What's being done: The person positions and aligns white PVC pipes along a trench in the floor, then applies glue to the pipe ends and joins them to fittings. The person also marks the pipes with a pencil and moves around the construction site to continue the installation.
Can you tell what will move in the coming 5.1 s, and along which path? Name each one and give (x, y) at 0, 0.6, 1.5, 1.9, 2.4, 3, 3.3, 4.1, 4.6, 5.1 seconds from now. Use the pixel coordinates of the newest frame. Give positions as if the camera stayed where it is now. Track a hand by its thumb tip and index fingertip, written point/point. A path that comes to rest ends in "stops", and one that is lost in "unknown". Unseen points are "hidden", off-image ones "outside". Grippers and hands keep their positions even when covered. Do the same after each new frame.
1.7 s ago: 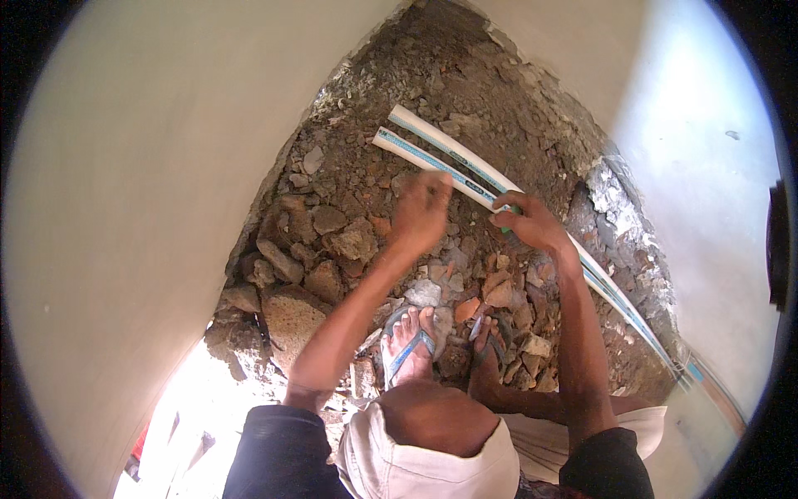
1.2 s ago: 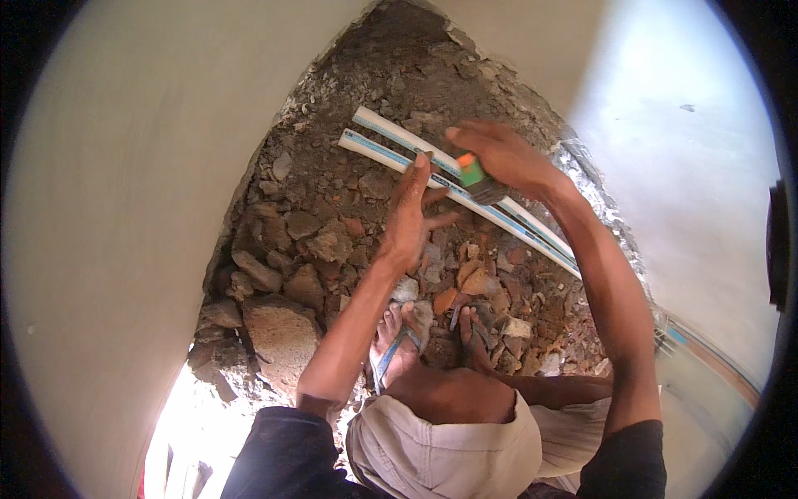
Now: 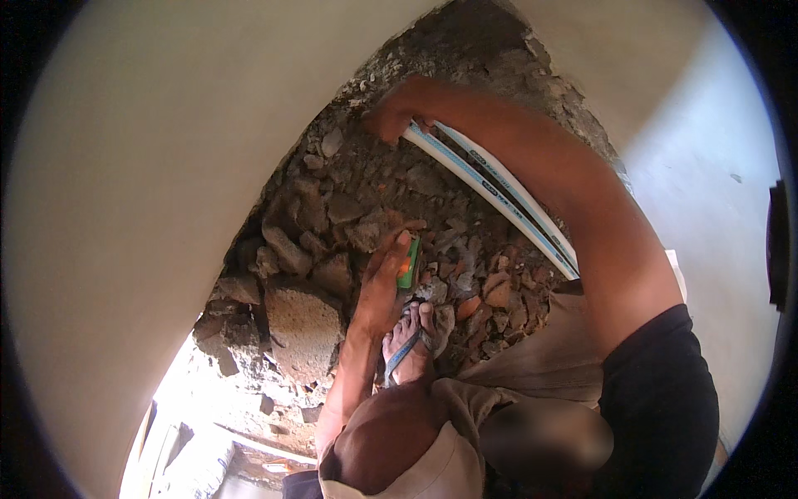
green and orange tape measure: (408, 263) (408, 264) (409, 259) (420, 186) hidden hidden hidden hidden hidden hidden
white PVC pipe with teal stripe: (559, 240) (552, 224) (565, 230) (565, 230) (563, 233) (562, 235) (558, 229) stops
left hand: (400, 240)/(418, 231) (405, 238)/(417, 229) (403, 233)/(417, 227) (412, 196)/(399, 173) (413, 120)/(386, 102) (429, 138)/(404, 128) (419, 137)/(397, 119) (402, 113)/(381, 93) (414, 124)/(395, 94) (409, 137)/(398, 112)
right hand: (393, 141)/(379, 124) (416, 159)/(407, 154) (391, 97)/(406, 96) (397, 184)/(386, 173) (489, 192)/(497, 172) (479, 202)/(484, 184) stops

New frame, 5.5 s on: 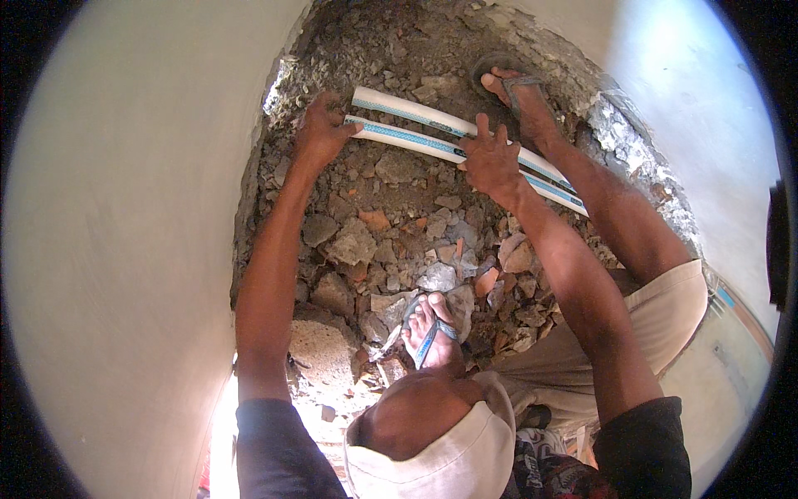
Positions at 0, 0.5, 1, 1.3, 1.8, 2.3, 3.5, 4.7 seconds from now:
white PVC pipe with bright blue stripe: (555, 193) (555, 194) (554, 194) (553, 195) (554, 193) (550, 193) (545, 190) (617, 234)
white PVC pipe with teal stripe: (556, 175) (557, 176) (557, 176) (555, 175) (555, 174) (550, 175) (547, 169) (627, 223)
left hand: (364, 129)/(334, 101) (374, 132)/(363, 104) (350, 119)/(328, 94) (317, 149)/(335, 119) (331, 175)/(346, 125) (345, 176)/(352, 100) (350, 97)/(353, 68) (365, 138)/(348, 102)
right hand: (468, 165)/(468, 150) (470, 171)/(467, 150) (468, 170)/(469, 150) (466, 174)/(466, 150) (466, 171)/(469, 152) (466, 169)/(466, 152) (456, 151)/(459, 131) (667, 317)/(664, 314)

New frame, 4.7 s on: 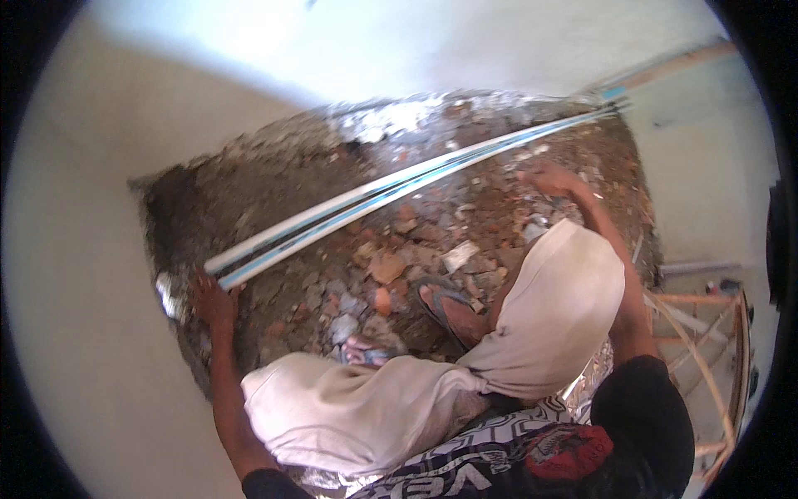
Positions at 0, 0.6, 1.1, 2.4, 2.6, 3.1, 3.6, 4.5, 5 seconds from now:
green and orange tape measure: hidden (442, 233) (413, 218) hidden hidden (398, 230) stops
white PVC pipe with bright blue stripe: (409, 188) (409, 188) (382, 199) (391, 200) (387, 203) (383, 208) stops
white PVC pipe with teal stripe: (404, 176) (404, 176) (376, 186) (386, 188) (380, 190) (373, 194) stops
left hand: (237, 290)/(212, 277) (278, 272)/(283, 284) (230, 273)/(248, 262) (249, 251)/(253, 249) (252, 247)/(255, 246) (243, 279)/(236, 288) (214, 275)/(200, 278) (197, 287)/(191, 292) (209, 282)/(200, 286)
right hand: (518, 178)/(525, 178) (434, 229)/(431, 226) (405, 185)/(401, 206) (380, 244)/(375, 227) (390, 234)/(386, 219) stops

